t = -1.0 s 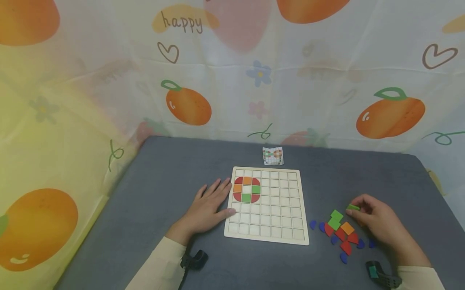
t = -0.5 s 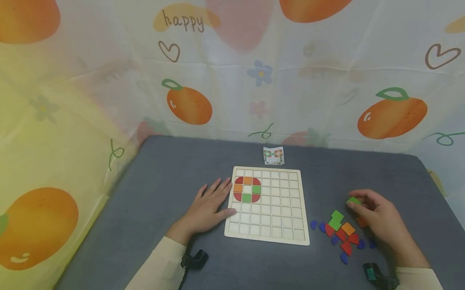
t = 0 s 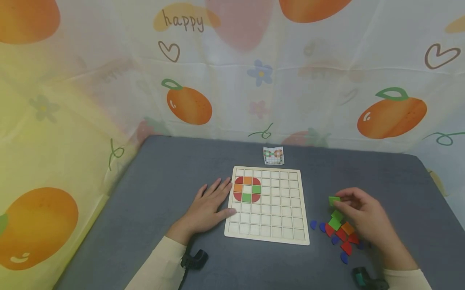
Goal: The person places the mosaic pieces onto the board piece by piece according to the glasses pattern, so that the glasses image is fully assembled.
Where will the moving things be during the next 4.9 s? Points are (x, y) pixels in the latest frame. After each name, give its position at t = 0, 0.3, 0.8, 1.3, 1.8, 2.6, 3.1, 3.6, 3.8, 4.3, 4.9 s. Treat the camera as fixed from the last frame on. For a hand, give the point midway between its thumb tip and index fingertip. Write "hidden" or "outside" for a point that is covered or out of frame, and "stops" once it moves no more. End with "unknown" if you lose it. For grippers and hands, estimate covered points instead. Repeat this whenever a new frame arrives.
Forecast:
green square tile: (334, 201) (319, 201) (292, 204) (274, 193) (267, 191) stops
right hand: (327, 199) (314, 200) (287, 201) (270, 189) (264, 186) (262, 181) (280, 173) (314, 175) (327, 176) (346, 184) (325, 207)

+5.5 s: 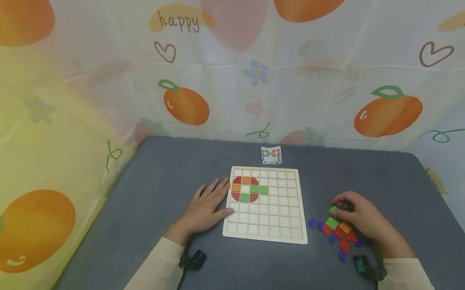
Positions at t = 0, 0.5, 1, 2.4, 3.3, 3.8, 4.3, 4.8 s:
green square tile: (333, 210) (332, 208) (332, 208) (298, 200) (275, 190) stops
right hand: (324, 209) (324, 208) (325, 208) (294, 195) (272, 185) (270, 184) (273, 180) (279, 172)

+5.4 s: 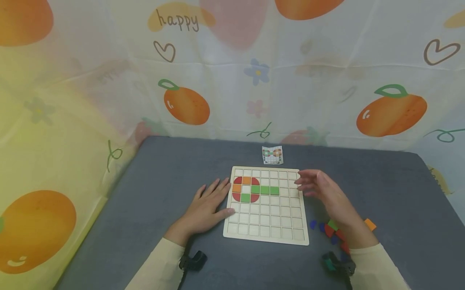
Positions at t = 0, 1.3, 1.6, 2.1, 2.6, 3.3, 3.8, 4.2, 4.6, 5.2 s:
red quarter-circle tile: (328, 230) (328, 230) (329, 229) (329, 222) (328, 218) (320, 207) (297, 191) (282, 186) (277, 182) (275, 183)
right hand: (301, 174) (323, 212) (319, 224) (320, 221) (321, 213) (313, 203) (293, 189) (278, 183) (274, 179) (269, 180)

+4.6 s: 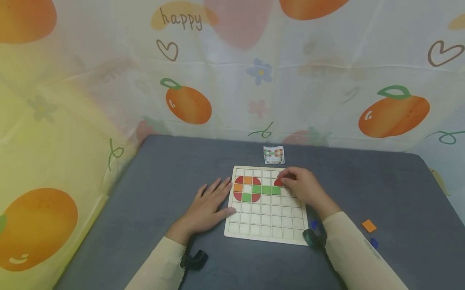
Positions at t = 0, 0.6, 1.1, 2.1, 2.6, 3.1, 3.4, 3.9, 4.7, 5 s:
orange square tile: (350, 230) (350, 230) (350, 230) (350, 230) (350, 230) (351, 229) (350, 228) (351, 224) (353, 212) (348, 208)
right hand: (275, 179) (271, 180) (270, 176) (312, 180) (342, 195) (339, 217) (340, 223) (344, 223) (342, 208) (341, 205)

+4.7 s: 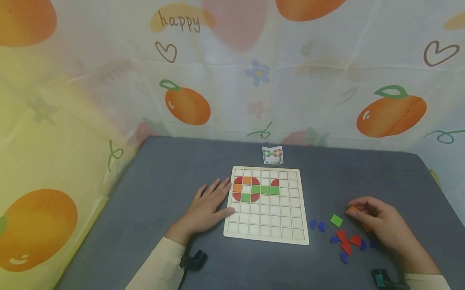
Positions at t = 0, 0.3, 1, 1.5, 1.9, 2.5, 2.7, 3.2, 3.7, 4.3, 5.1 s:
orange square tile: (352, 211) (346, 207) (321, 198) (300, 188) (288, 183) (284, 183) stops
right hand: (341, 208) (339, 204) (316, 194) (296, 184) (285, 179) (282, 177) (281, 176) (286, 169) (308, 173) (337, 192) (335, 230)

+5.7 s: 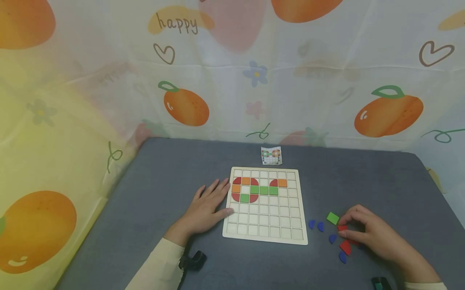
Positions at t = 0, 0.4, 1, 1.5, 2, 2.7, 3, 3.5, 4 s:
red quarter-circle tile: (342, 228) (343, 222) (341, 208) (327, 200) (306, 191) (293, 184) stops
right hand: (333, 229) (331, 223) (331, 205) (315, 199) (299, 189) (289, 182) (287, 181) (287, 177) (291, 171)

